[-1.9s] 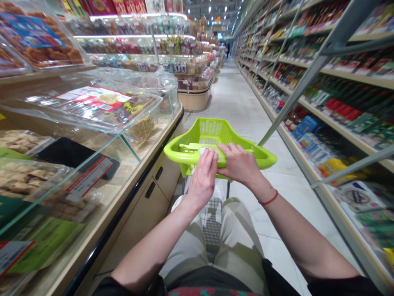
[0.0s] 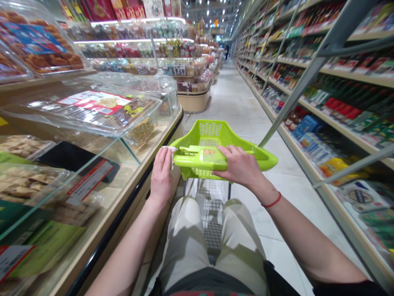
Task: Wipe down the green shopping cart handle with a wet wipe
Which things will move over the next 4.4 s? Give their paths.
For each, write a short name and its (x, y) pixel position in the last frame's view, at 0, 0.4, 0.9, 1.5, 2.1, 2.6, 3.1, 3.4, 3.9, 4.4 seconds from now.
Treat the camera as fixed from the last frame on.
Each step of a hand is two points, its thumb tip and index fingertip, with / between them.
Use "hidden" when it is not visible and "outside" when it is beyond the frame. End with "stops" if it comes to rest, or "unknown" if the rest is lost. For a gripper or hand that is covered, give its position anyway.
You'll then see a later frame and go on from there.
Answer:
white wet wipe: (171, 152) (168, 148) (174, 154) (170, 147) (166, 151) (194, 150) (204, 161) (183, 157) (205, 158) (180, 159)
left hand: (166, 168)/(172, 151) (164, 162)/(168, 141) (168, 171)/(176, 149) (167, 157)/(175, 143) (168, 173)/(173, 149) (196, 173)/(207, 149) (203, 181)/(214, 167) (178, 175)/(185, 160) (202, 180)/(212, 161) (174, 177)/(182, 161)

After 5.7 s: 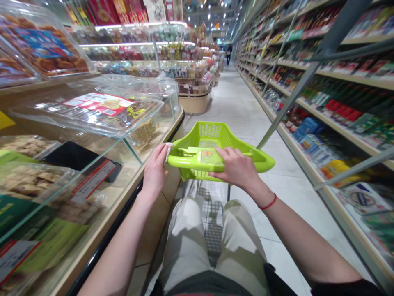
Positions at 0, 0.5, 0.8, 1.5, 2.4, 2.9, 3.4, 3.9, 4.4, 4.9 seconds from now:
white wet wipe: (168, 150) (185, 158) (173, 153) (196, 153) (188, 156) (191, 158) (165, 152) (189, 159) (179, 156) (183, 160)
left hand: (160, 166)/(170, 145) (181, 180)/(191, 159) (170, 171)/(174, 150) (195, 174)/(206, 153) (187, 176)/(193, 161) (191, 180)/(197, 162) (172, 171)/(166, 153) (189, 178)/(194, 165) (185, 179)/(186, 161) (183, 178)/(187, 164)

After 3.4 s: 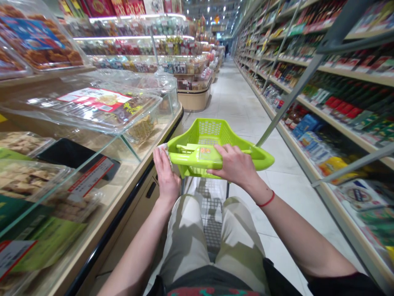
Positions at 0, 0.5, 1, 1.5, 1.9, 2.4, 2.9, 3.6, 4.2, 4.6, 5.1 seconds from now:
white wet wipe: (164, 150) (188, 157) (178, 154) (182, 158) (171, 153) (202, 152) (202, 148) (164, 146) (185, 158) (163, 152) (199, 160)
left hand: (171, 169)/(164, 151) (189, 176)/(193, 162) (184, 177)/(186, 158) (183, 176)/(186, 162) (180, 174)/(178, 157) (201, 173)/(211, 156) (208, 166)/(214, 148) (166, 168)/(167, 145) (185, 177)/(189, 163) (176, 168)/(165, 153) (200, 178)/(206, 166)

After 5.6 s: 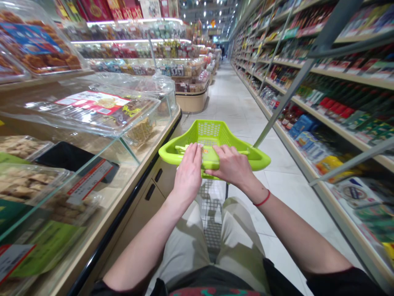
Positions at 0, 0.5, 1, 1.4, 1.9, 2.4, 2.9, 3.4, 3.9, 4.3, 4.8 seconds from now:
white wet wipe: (192, 147) (204, 152) (194, 150) (222, 153) (191, 148) (221, 150) (195, 144) (221, 155) (204, 158) (209, 159) (200, 161)
left hand: (195, 163)/(203, 145) (210, 169)/(216, 151) (202, 165)/(206, 147) (225, 172)/(231, 154) (195, 167)/(200, 148) (230, 161)/(230, 149) (196, 151)/(201, 144) (233, 168)/(234, 153) (197, 180)/(208, 160) (205, 183)/(217, 162) (194, 180)/(202, 164)
right hand: (206, 168)/(215, 148) (215, 170)/(216, 141) (226, 170)/(233, 164) (232, 167)/(233, 162) (232, 168)/(234, 164) (234, 162)/(234, 163) (233, 169)/(234, 164) (234, 162)/(236, 165) (233, 169)/(234, 164) stops

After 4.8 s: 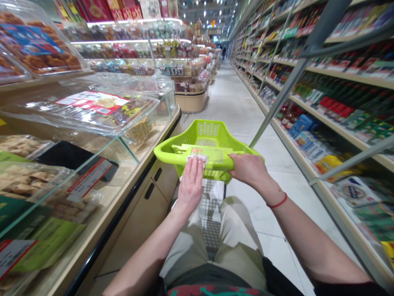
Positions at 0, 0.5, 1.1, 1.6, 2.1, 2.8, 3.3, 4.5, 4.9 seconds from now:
white wet wipe: (198, 160) (193, 155) (179, 161) (157, 155) (182, 160) (176, 152) (158, 148) (164, 150) (197, 155)
left hand: (192, 179)/(200, 163) (196, 179)/(199, 162) (181, 176)/(181, 162) (173, 170)/(157, 155) (185, 178)/(185, 164) (184, 172)/(178, 154) (169, 166)/(159, 147) (170, 166)/(162, 149) (200, 177)/(202, 159)

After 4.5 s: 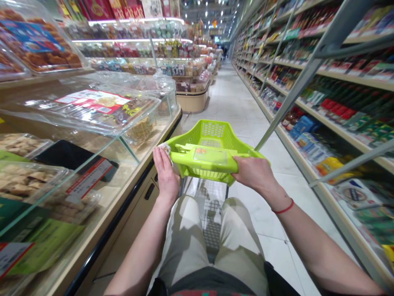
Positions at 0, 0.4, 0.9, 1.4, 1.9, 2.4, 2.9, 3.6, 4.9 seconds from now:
white wet wipe: (165, 150) (199, 156) (204, 162) (164, 152) (205, 157) (177, 152) (173, 151) (174, 154) (191, 149)
left hand: (171, 167)/(164, 149) (201, 178)/(204, 160) (199, 179)/(206, 165) (170, 169)/(162, 150) (202, 181)/(212, 161) (175, 173)/(178, 155) (182, 174)/(178, 154) (176, 172)/(174, 156) (184, 168)/(194, 150)

